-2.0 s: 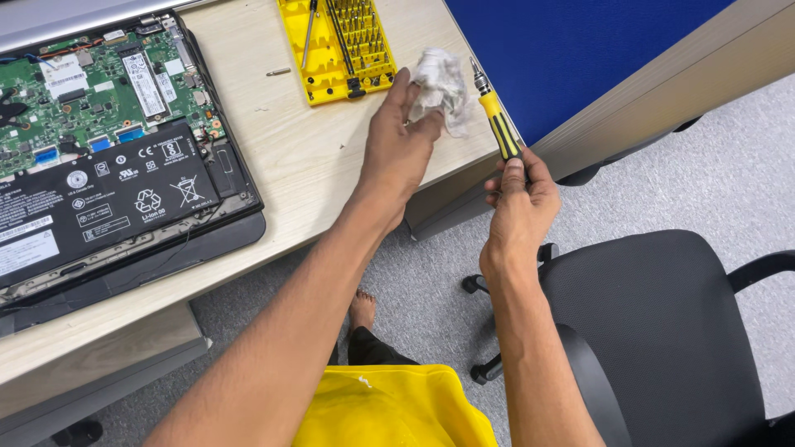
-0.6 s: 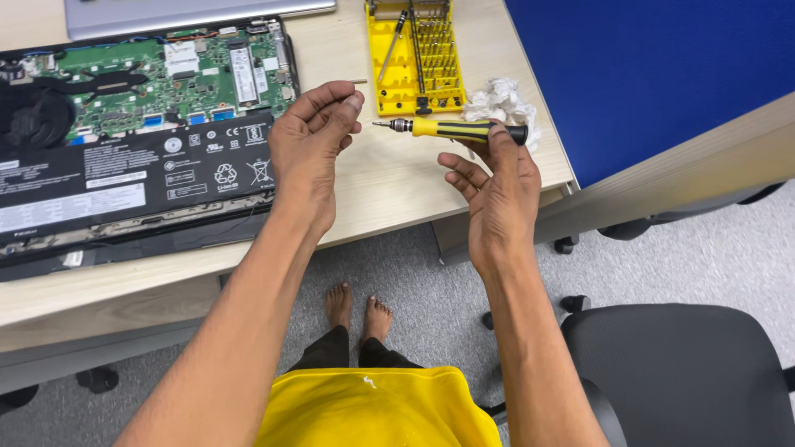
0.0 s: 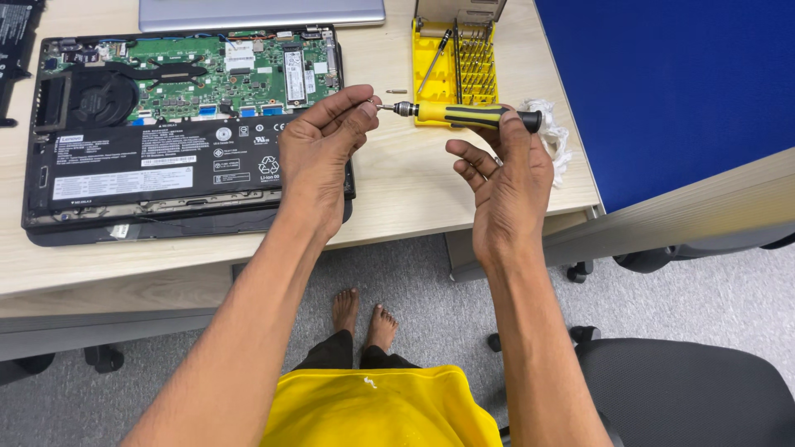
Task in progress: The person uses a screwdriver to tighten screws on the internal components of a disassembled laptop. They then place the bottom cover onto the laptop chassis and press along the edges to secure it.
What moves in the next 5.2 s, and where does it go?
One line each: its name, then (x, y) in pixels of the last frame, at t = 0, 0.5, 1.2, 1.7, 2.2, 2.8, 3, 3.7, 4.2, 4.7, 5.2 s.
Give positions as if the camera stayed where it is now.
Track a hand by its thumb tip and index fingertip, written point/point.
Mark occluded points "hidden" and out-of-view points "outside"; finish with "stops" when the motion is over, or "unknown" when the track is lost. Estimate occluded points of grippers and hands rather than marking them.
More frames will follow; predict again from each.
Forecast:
yellow and black screwdriver: (462, 115) (451, 108) (315, 80) (159, 90) (100, 100) (76, 94) (77, 95) (75, 96) (64, 96) (25, 91) outside
left hand: (377, 113)/(371, 94) (365, 118)/(359, 98) (233, 117)/(215, 82) outside (41, 153)/(50, 140) (51, 153)/(62, 143) (53, 154)/(64, 145) (56, 157)/(69, 148) (58, 158)/(70, 150) (53, 157)/(64, 149) (13, 138)/(18, 94)
right hand: (512, 114)/(489, 115) (500, 105)/(477, 113) (358, 72)/(345, 81) (191, 77)/(192, 90) (114, 84)/(128, 98) (81, 76)/(93, 85) (80, 77)/(94, 84) (75, 75)/(92, 82) (63, 78)/(80, 80) (19, 78)/(29, 67) outside

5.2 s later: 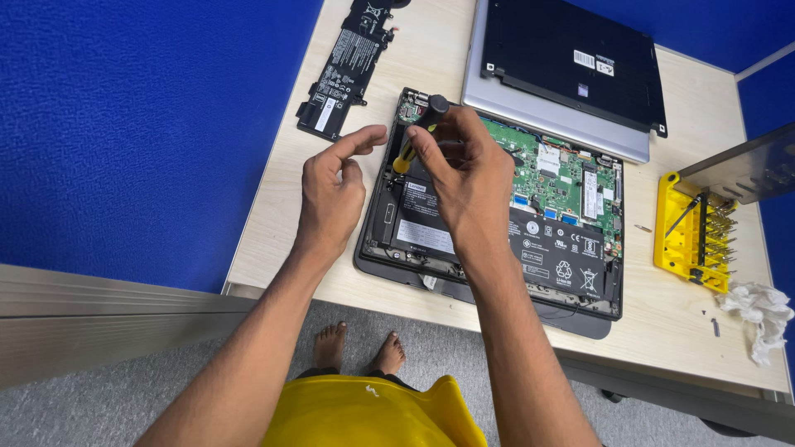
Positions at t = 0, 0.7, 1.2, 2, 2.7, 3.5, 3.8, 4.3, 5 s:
left hand: (354, 168)/(385, 133) (410, 151)/(415, 130) (402, 161)/(407, 145) (412, 177)/(415, 148) (420, 169)/(421, 145) (399, 158)/(408, 145) (402, 162)/(406, 148) (399, 161)/(405, 144) (415, 173)/(415, 139)
right hand: (412, 137)/(426, 124) (412, 126)/(421, 73) (434, 112)/(438, 81) (422, 128)/(438, 118) (429, 119)/(451, 117) (412, 117)/(430, 114) (411, 106)/(435, 107) (409, 113)/(430, 105) (422, 113)/(454, 119)

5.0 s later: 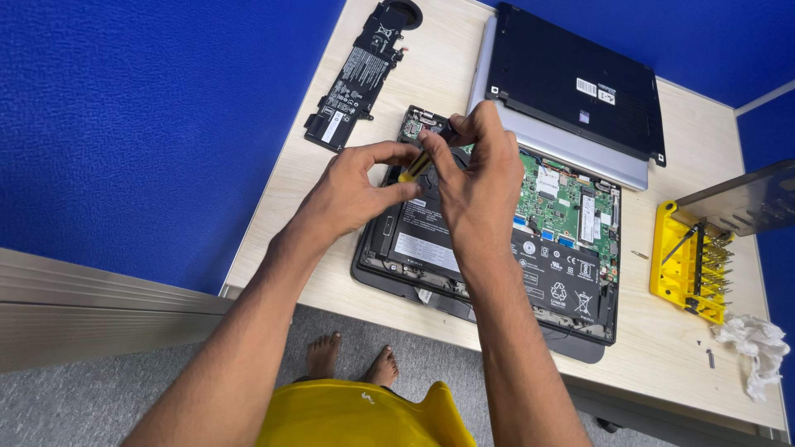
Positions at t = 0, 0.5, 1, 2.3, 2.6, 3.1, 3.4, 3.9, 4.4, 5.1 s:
left hand: (415, 188)/(417, 154) (409, 182)/(414, 162) (409, 180)/(414, 161) (414, 182)/(418, 147) (411, 166)/(421, 147) stops
right hand: (424, 130)/(456, 137) (427, 129)/(459, 142) (420, 133)/(453, 146) (426, 132)/(452, 142) (427, 129)/(444, 134) (428, 136)/(448, 142) (434, 128)/(452, 135) (414, 132)/(433, 137) (418, 129)/(436, 129) (420, 124)/(446, 136)

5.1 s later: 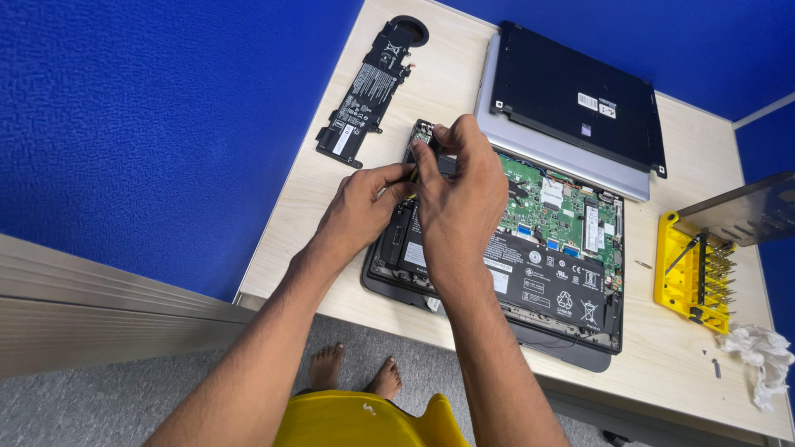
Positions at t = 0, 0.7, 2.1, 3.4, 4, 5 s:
yellow and black screwdriver: (415, 171) (476, 163) (645, 282) (630, 295) stops
black laptop bottom cover: (578, 99) (578, 99) (649, 105) (595, 87) (559, 191) (535, 286)
left hand: (411, 187)/(419, 178) (455, 177)/(455, 159) (495, 112)/(505, 95) (449, 97)/(450, 73) (379, 185)/(387, 151) (363, 270)/(366, 238)
right hand: (416, 144)/(441, 154) (505, 144)/(533, 146) (631, 299)/(650, 293) (639, 180)/(639, 169) (611, 250)/(626, 218) (593, 330)/(608, 298)

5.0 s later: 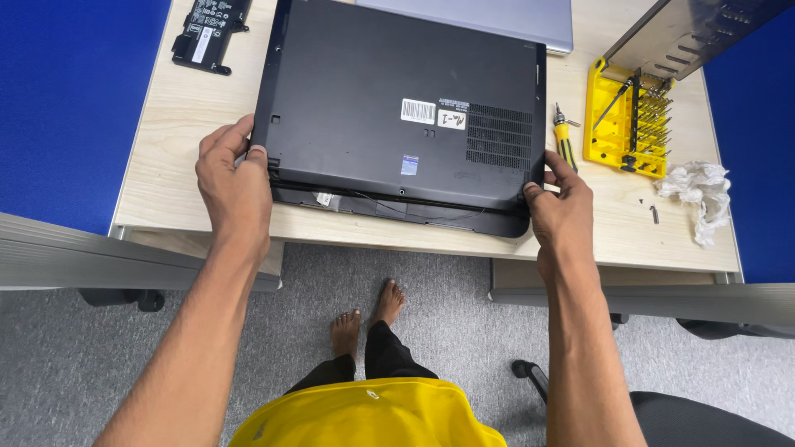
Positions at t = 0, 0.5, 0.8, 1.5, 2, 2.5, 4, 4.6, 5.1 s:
black laptop bottom cover: (402, 106) (400, 108) (402, 109) (401, 52) (434, 75) (455, 139) (412, 92) (356, 51) (332, 59)
left hand: (258, 154)/(258, 122) (255, 150)/(254, 120) (257, 149)/(258, 122) (318, 23)/outside (346, 40)/outside (384, 71)/(373, 53) (284, 100)/(264, 43) (218, 74)/(188, 15) (194, 89)/(162, 41)
right hand: (528, 188)/(544, 154) (525, 187)/(545, 156) (527, 188)/(547, 156) (506, 171)/(522, 146) (582, 115)/(571, 117) (565, 140)/(558, 142) (561, 171)/(574, 153) (388, 200)/(395, 198) (413, 209)/(387, 188)

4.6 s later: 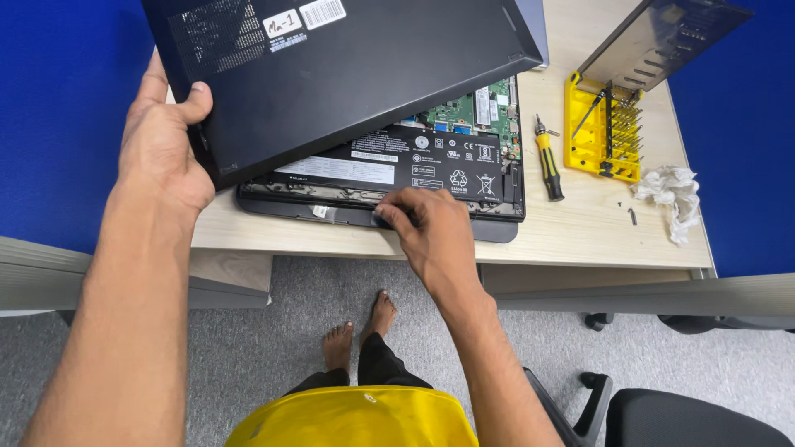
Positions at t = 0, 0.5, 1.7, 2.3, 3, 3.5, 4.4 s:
black laptop bottom cover: (342, 65) (317, 73) (317, 54) (327, 59) stops
left hand: (205, 92)/(172, 33) (181, 107)/(145, 60) (222, 85)/(181, 49) (275, 160)/(277, 152) (299, 198)/(284, 174) (290, 221)/(284, 195) (263, 217)/(256, 195)
right hand: (380, 210)/(386, 208) (405, 218)/(378, 198) (421, 223)/(400, 198) (422, 218)/(398, 195) (351, 215)/(336, 189) (356, 218)/(316, 190) (342, 214)/(315, 189)

